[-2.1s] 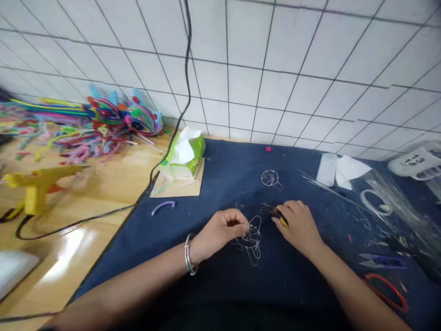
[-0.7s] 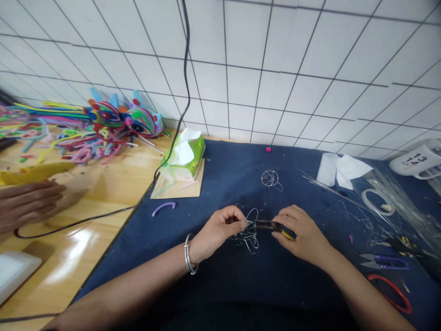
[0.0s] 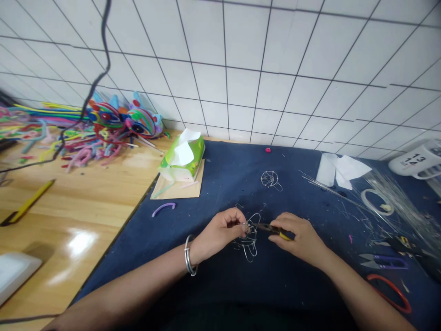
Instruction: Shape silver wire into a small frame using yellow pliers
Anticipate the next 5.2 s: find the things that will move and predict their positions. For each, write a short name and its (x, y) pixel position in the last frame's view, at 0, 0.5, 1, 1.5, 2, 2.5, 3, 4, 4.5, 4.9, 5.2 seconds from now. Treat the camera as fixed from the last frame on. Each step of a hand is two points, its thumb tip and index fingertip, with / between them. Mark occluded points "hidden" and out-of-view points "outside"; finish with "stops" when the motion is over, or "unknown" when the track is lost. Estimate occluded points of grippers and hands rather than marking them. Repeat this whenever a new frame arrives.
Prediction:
looped silver wire frame: (248, 234) (247, 236) (247, 237) (247, 239) (246, 239) (244, 242) (243, 245) (245, 244) (245, 243) (245, 240) (247, 237)
yellow-handled pliers: (274, 231) (273, 228) (271, 230) (269, 231) (268, 232) (268, 233) stops
right hand: (273, 237)/(270, 230) (273, 232)/(269, 225) (271, 233)/(267, 226) (268, 235)/(265, 228) (267, 236)/(263, 228) (266, 237)/(263, 228) (268, 235)/(264, 231) (265, 238)/(262, 236) stops

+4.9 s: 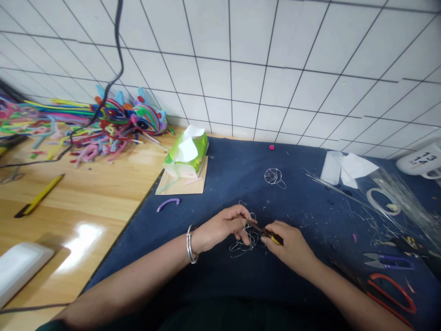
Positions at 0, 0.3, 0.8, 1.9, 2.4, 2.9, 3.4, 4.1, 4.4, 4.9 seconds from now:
looped silver wire frame: (249, 236) (250, 234) (254, 228) (250, 233) (249, 231) (251, 234) (252, 236) stops
yellow-handled pliers: (267, 234) (269, 231) (270, 232) (269, 234) (274, 227) (274, 229) (278, 228) (275, 232) (275, 232) (276, 236)
right hand: (266, 237)/(266, 238) (269, 235)/(267, 235) (269, 235)/(267, 235) (266, 237)/(267, 239) (277, 230)/(274, 227) (278, 230)/(275, 229) (284, 230)/(281, 229) (281, 235)/(278, 235) (280, 235)/(278, 235) (282, 239)/(279, 240)

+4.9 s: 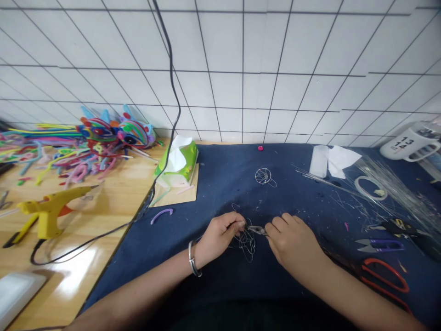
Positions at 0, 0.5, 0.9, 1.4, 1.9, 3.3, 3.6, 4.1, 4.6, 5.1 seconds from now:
looped silver wire frame: (245, 238) (247, 235) (248, 235) (248, 233) (252, 228) (252, 231) (251, 232) (246, 220) (250, 229) (251, 236)
yellow-handled pliers: (267, 233) (268, 230) (268, 231) (266, 230) (267, 227) (269, 229) (269, 230) (279, 217) stops
left hand: (242, 222)/(246, 229) (242, 223)/(245, 227) (243, 223)/(245, 227) (243, 223)/(246, 228) (243, 224)/(247, 227) (243, 225)/(248, 225) (241, 219)/(245, 221) (238, 214)/(240, 218) (240, 217)/(242, 223) (240, 218)/(241, 224)
right hand: (272, 234)/(270, 236) (274, 234)/(274, 236) (274, 234)/(273, 235) (270, 232)/(272, 234) (273, 231)/(272, 229) (278, 233)/(271, 228) (276, 233)/(271, 230) (275, 225)/(279, 211) (255, 240)/(255, 222) (256, 240)/(256, 237)

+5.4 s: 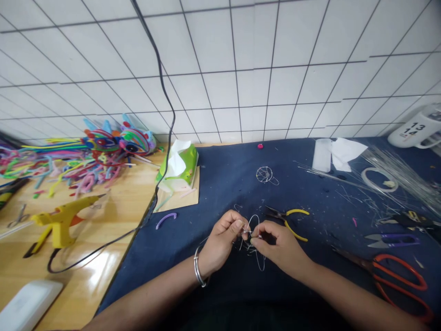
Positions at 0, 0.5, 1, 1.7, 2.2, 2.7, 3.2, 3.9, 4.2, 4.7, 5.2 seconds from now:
looped silver wire frame: (253, 239) (255, 239) (256, 239) (256, 238) (256, 235) (255, 236) (255, 238) (254, 230) (250, 229) stops
yellow-handled pliers: (284, 217) (284, 217) (284, 217) (284, 217) (284, 217) (284, 217) (284, 217) (284, 220) (290, 224) (270, 232) (273, 233)
left hand: (242, 221)/(244, 227) (246, 224)/(247, 226) (250, 231)/(248, 231) (249, 230)/(244, 230) (250, 230)/(247, 230) (251, 230)/(248, 229) (250, 231)/(245, 230) (245, 223)/(243, 224) (243, 221)/(239, 222) stops
right hand: (257, 240)/(256, 242) (261, 236)/(259, 239) (262, 237)/(261, 240) (263, 240)/(261, 243) (264, 236)/(262, 238) (264, 236)/(262, 239) (266, 238)/(263, 240) (291, 232)/(288, 215) (292, 229)/(292, 224) (273, 237)/(271, 229) (276, 238)/(275, 230)

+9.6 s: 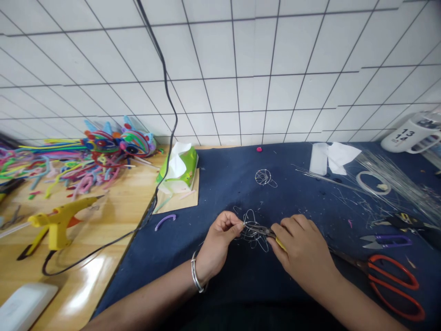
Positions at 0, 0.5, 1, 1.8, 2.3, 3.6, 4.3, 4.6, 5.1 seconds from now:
looped silver wire frame: (252, 231) (253, 232) (253, 231) (253, 232) (253, 229) (252, 229) (255, 241) stops
yellow-handled pliers: (269, 234) (269, 233) (269, 234) (272, 235) (271, 235) (282, 227) (278, 239) stops
right hand: (274, 238)/(274, 232) (274, 237)/(273, 232) (273, 237)/(273, 231) (273, 238)/(272, 236) (272, 239)/(270, 235) (282, 232)/(279, 224) (273, 243)/(269, 239) (273, 240)/(271, 237) (277, 240)/(273, 236)

